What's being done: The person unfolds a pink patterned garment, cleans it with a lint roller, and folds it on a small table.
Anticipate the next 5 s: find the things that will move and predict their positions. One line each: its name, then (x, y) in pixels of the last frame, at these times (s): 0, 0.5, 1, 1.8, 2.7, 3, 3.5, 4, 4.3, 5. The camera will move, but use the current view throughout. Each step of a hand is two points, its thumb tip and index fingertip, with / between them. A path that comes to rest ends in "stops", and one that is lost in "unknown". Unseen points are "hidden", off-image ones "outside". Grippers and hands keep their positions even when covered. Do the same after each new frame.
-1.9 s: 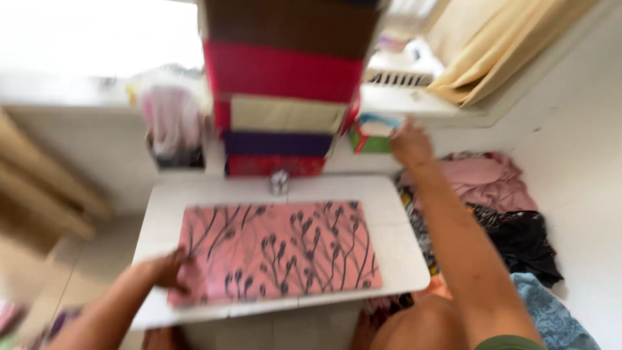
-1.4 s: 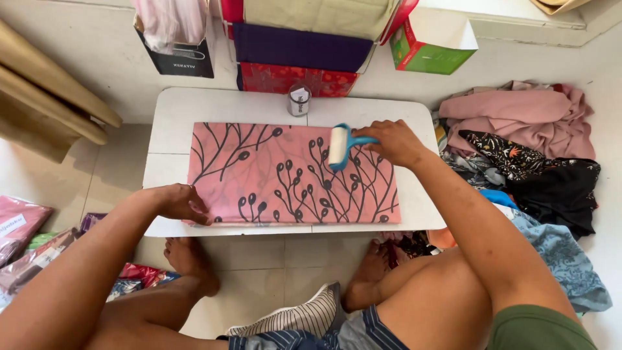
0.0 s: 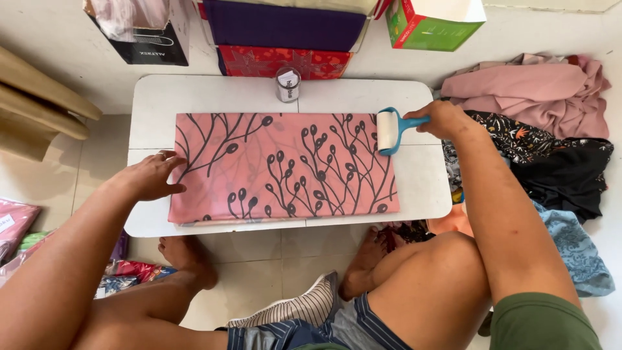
blue lint roller: (395, 128) (360, 127) (283, 128) (206, 126) (207, 127) (305, 125) (367, 126) (402, 161) (359, 157) (256, 156)
left hand: (182, 189)/(182, 162) (182, 190)/(187, 162) (178, 190)/(182, 156) (174, 193)/(173, 160) (181, 197)/(186, 176) (180, 199)/(186, 179) (178, 192)/(185, 178) (179, 188)/(186, 179) (178, 183)/(184, 178) (174, 177)/(182, 167)
right hand: (418, 129)/(405, 118) (388, 124)/(371, 116) (311, 122)/(294, 114) (219, 118)/(205, 112) (233, 122)/(214, 114) (334, 122)/(316, 113) (396, 134)/(382, 118) (430, 169)/(415, 154) (388, 163)/(373, 148) (279, 156)/(264, 145)

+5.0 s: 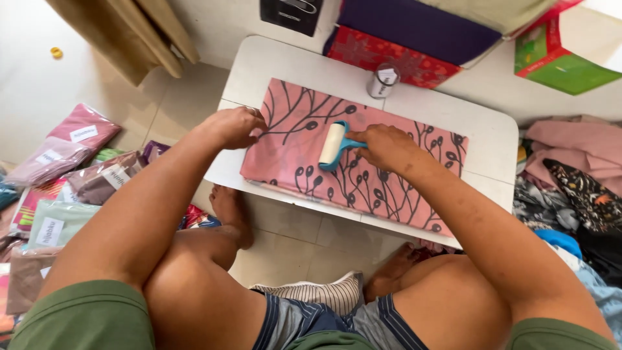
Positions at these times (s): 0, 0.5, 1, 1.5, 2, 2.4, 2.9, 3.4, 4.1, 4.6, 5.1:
blue lint roller: (338, 145) (289, 127) (278, 121) (379, 168) (465, 212) (416, 192) (314, 164) (253, 145) (352, 198) (458, 221) (472, 191)
left hand: (255, 140)/(264, 133) (243, 142)/(246, 133) (252, 138)/(255, 119) (261, 155)/(270, 141) (259, 147)/(262, 142) (259, 144)/(260, 140) (244, 145)/(247, 137) (239, 141)/(243, 131) (253, 171)/(264, 154) (247, 166)/(262, 148) (245, 142)/(245, 131)
right hand: (360, 151)/(348, 137) (309, 130)/(296, 117) (300, 132)/(289, 117) (406, 183)/(395, 165) (499, 232)/(485, 210) (443, 208)/(430, 189) (335, 174)/(322, 159) (275, 160)/(264, 142) (378, 216)/(364, 195) (497, 241)/(477, 221) (519, 214)/(505, 186)

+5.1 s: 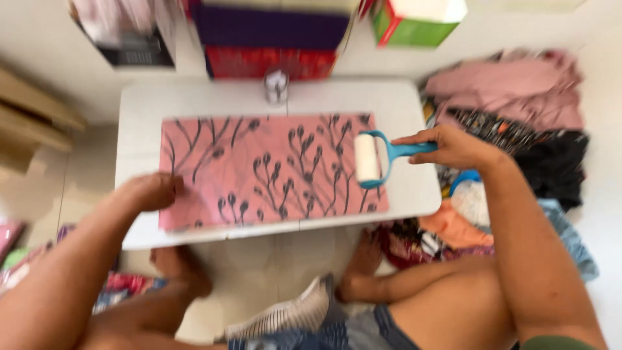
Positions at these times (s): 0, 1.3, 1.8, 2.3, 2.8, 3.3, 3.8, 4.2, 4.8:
pink cloth with black branch pattern: (272, 170) (272, 170) (277, 167) (274, 185) (278, 192) (283, 197) (279, 177) stops
blue lint roller: (377, 157) (436, 33) (436, 33) (436, 33) (436, 33) (436, 33) (436, 33) (436, 33) (419, 7)
left hand: (161, 193)/(157, 182) (205, 148)/(211, 122) (200, 142)/(202, 134) (183, 186)/(182, 182) (175, 222)/(175, 225) (196, 215)/(208, 195) (190, 204)/(199, 171) (186, 170)/(188, 142) (230, 188)/(224, 159)
right hand: (418, 163)/(400, 142) (357, 131)/(343, 107) (367, 134)/(363, 125) (383, 183)/(379, 176) (382, 204)/(375, 200) (358, 211)/(350, 181) (356, 189)/(344, 157) (378, 107)/(385, 81) (438, 22)/outside

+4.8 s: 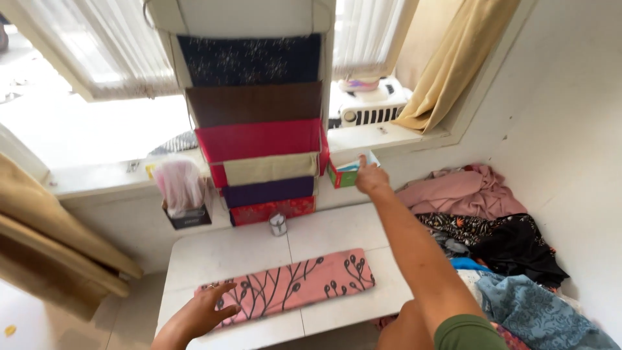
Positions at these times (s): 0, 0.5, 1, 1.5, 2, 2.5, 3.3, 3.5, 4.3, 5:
blue lint roller: (352, 166) (317, 274) (359, 275) (372, 274) (369, 271) (378, 271) (343, 288) (367, 280) (261, 305) (205, 328)
left hand: (239, 307)/(235, 286) (237, 333)/(238, 309) (239, 335)/(235, 319) (237, 337)/(232, 322) (233, 349)/(230, 331) (231, 348)/(224, 336) (229, 349)/(224, 349) outside outside (182, 333)/(179, 332)
right hand: (364, 172)/(364, 152) (338, 267)/(324, 258) (379, 270)/(364, 264) (389, 270)/(375, 264) (385, 268)/(375, 262) (393, 269)/(379, 261) (367, 285)/(351, 278) (386, 279)/(371, 270) (277, 299)/(263, 297) (226, 321)/(212, 318)

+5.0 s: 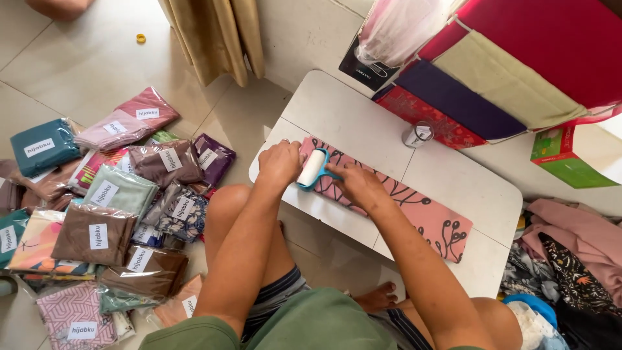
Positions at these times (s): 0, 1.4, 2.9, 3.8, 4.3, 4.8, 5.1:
pink cloth with black branch pattern: (384, 197) (384, 197) (384, 197) (384, 197) (384, 197) (381, 209) (437, 188)
blue lint roller: (316, 168) (327, 159) (456, 264) outside (607, 208) stops
left hand: (302, 157)/(298, 151) (284, 156)/(305, 140) (308, 184)/(333, 166) (334, 155)/(343, 146) (328, 158)/(331, 152) (321, 161)/(331, 153) (341, 140)/(346, 137)
right hand: (338, 184)/(329, 168) (349, 168)/(338, 155) (480, 286)/(471, 267) outside (577, 214)/(617, 207) (447, 251)/(450, 243) (490, 251)/(496, 242)

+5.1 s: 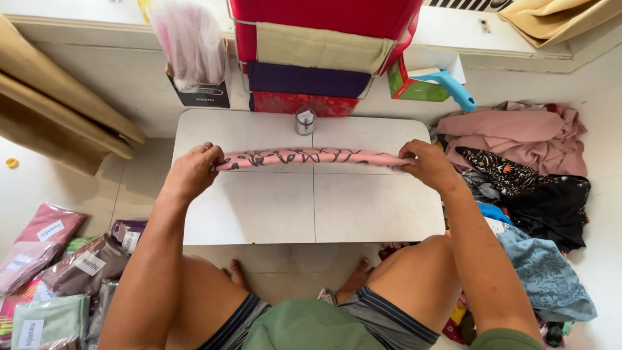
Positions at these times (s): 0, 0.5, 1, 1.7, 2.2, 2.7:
pink cloth with black branch pattern: (311, 157) (302, 191) stops
blue lint roller: (445, 83) (445, 83) (445, 83) (349, 129) (390, 186) (384, 188)
left hand: (218, 168)/(220, 163) (227, 197)/(229, 184) (229, 186)/(227, 174) (220, 203)/(222, 196) (229, 217)/(232, 204) (228, 216)/(230, 204)
right hand: (402, 170)/(400, 159) (378, 207)/(376, 189) (426, 99)/(449, 88) (380, 139)/(374, 122) (409, 187)/(401, 179) (405, 190)/(397, 181)

